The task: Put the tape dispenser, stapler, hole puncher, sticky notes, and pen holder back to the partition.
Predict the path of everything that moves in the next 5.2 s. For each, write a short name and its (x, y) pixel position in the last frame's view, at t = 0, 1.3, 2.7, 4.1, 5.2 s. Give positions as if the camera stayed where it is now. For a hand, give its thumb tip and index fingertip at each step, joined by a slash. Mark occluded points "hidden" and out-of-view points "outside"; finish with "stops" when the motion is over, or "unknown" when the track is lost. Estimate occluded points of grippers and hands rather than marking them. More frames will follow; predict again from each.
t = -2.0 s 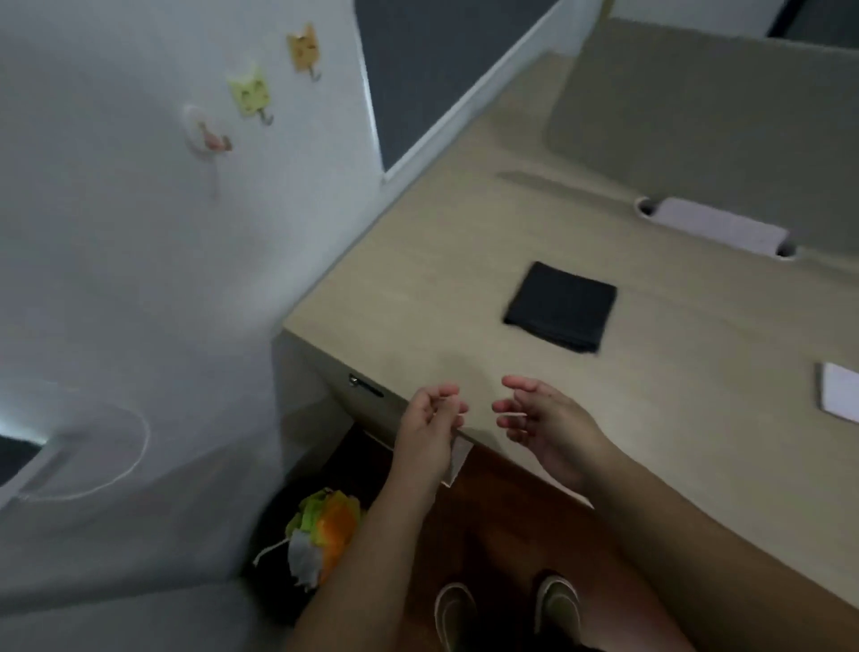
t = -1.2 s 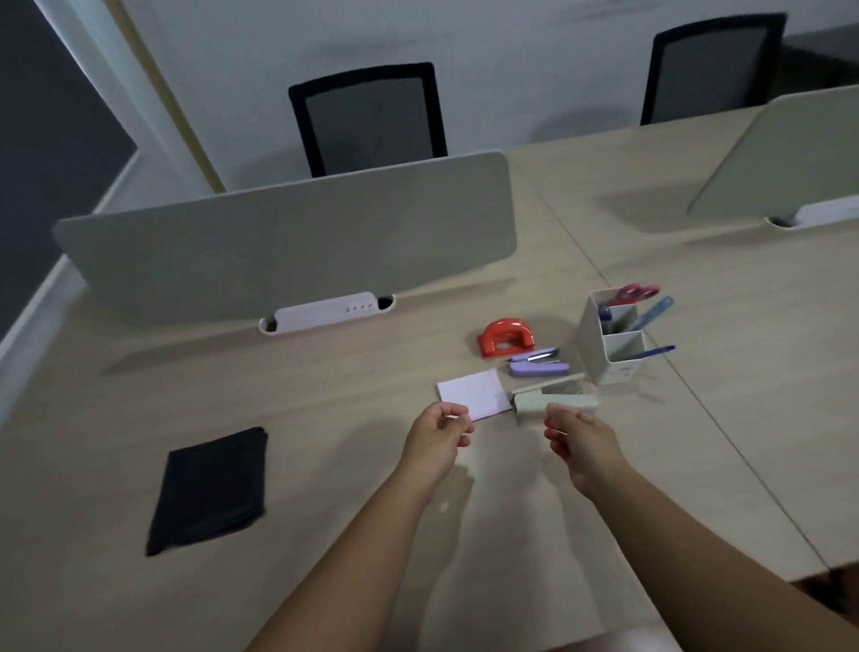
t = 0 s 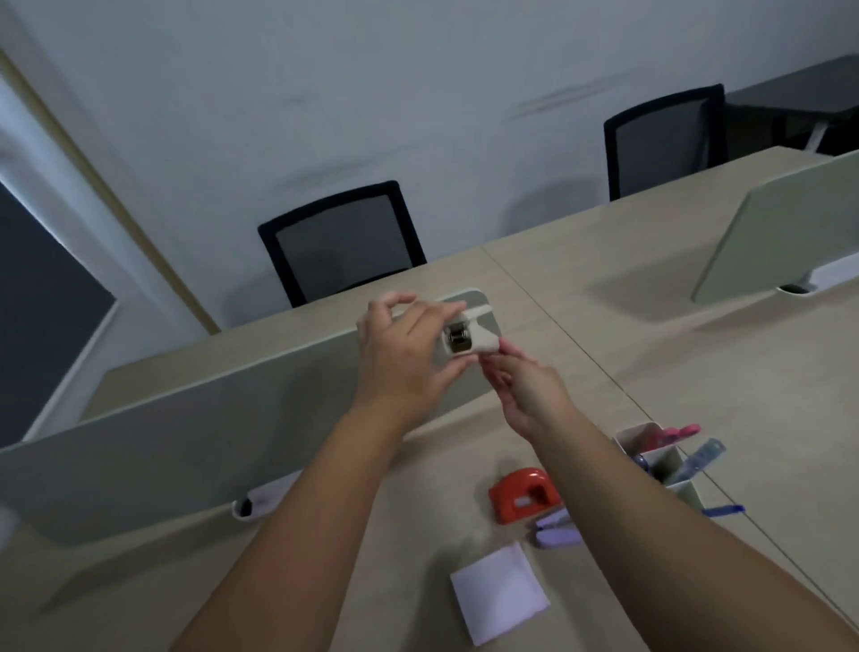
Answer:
large beige stapler: (470, 332) (452, 307) stops
small purple stapler: (557, 531) (557, 528) (421, 307) stops
red hole puncher: (523, 495) (537, 484) (495, 495) (390, 489) (371, 481)
left hand: (478, 354)/(458, 304) (527, 498)/(531, 484) (418, 291)/(410, 261) (379, 502)/(374, 488) (505, 619)/(458, 558)
right hand: (484, 365)/(485, 342) (583, 509)/(568, 484) (435, 341)/(457, 329) (410, 484)/(414, 479) (524, 609)/(503, 534)

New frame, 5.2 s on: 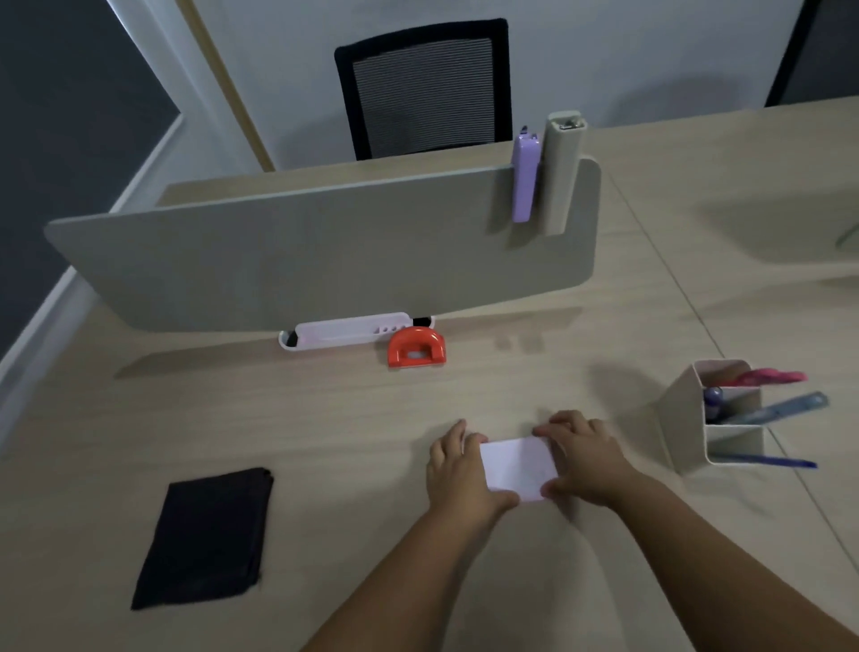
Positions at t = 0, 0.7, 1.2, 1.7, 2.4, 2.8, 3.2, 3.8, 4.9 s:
lilac sticky note pad: (518, 468) (494, 463) (496, 479) (453, 453) (397, 442) (338, 328) (335, 325) stops
left hand: (521, 495)/(486, 436) (462, 476)/(459, 433) (481, 494)/(472, 444) (429, 461)/(431, 449) (371, 443)/(375, 439) (302, 336)/(304, 332) (309, 335)/(310, 332) (309, 333)/(302, 331) (637, 463)/(637, 457)
right hand: (540, 493)/(535, 427) (525, 465)/(525, 457) (513, 482)/(512, 470) (478, 464)/(489, 425) (415, 442)/(418, 429) (366, 329)/(357, 324) (363, 322)/(362, 318) (365, 336)/(371, 317) (741, 514)/(766, 509)

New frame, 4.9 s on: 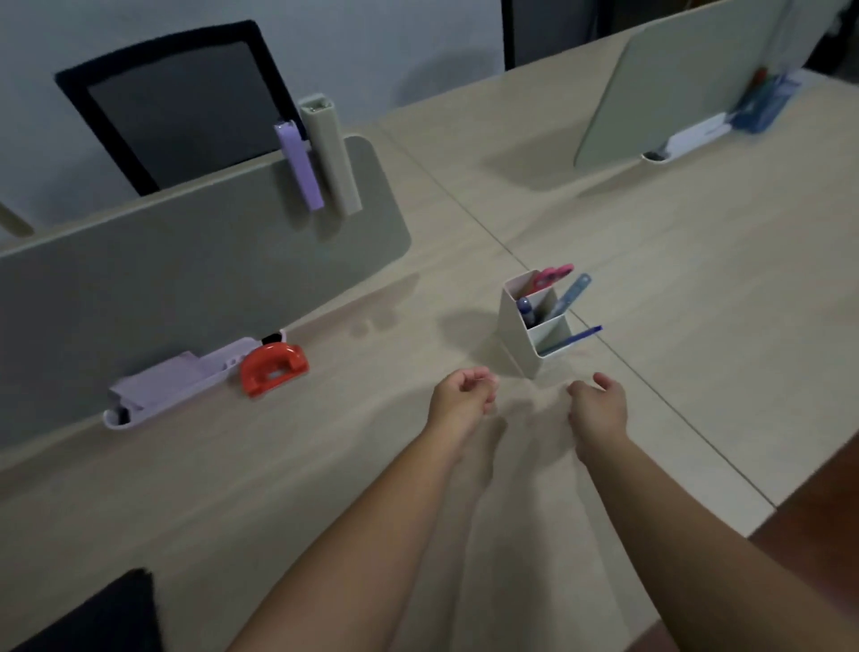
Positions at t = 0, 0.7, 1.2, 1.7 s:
white pen holder with stationery: (534, 324) (484, 323) (346, 329) (311, 322)
left hand: (492, 381)/(491, 377) (483, 355)/(469, 348) (348, 360)/(339, 356) (311, 351)/(303, 339)
right hand: (573, 385)/(589, 373) (514, 348)/(511, 344) (378, 352)/(375, 350) (341, 341)/(338, 341)

